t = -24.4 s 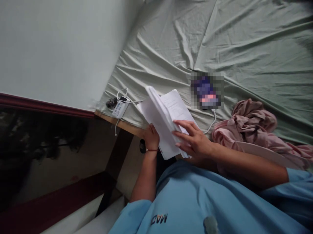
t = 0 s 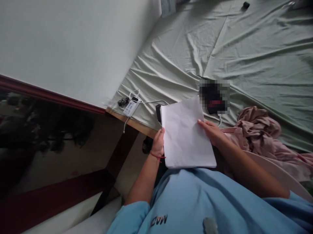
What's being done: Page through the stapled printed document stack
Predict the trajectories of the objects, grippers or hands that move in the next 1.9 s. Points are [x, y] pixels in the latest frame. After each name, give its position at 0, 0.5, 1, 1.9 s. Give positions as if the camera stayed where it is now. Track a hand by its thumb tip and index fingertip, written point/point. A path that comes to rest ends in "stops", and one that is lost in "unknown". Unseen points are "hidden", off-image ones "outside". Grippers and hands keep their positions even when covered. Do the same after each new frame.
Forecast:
left hand: [165, 128]/[168, 127] [162, 134]/[164, 131] [161, 140]/[162, 135] [170, 133]/[168, 130]
right hand: [197, 119]/[195, 126] [195, 125]/[192, 125] [197, 123]/[194, 129] [200, 120]/[195, 118]

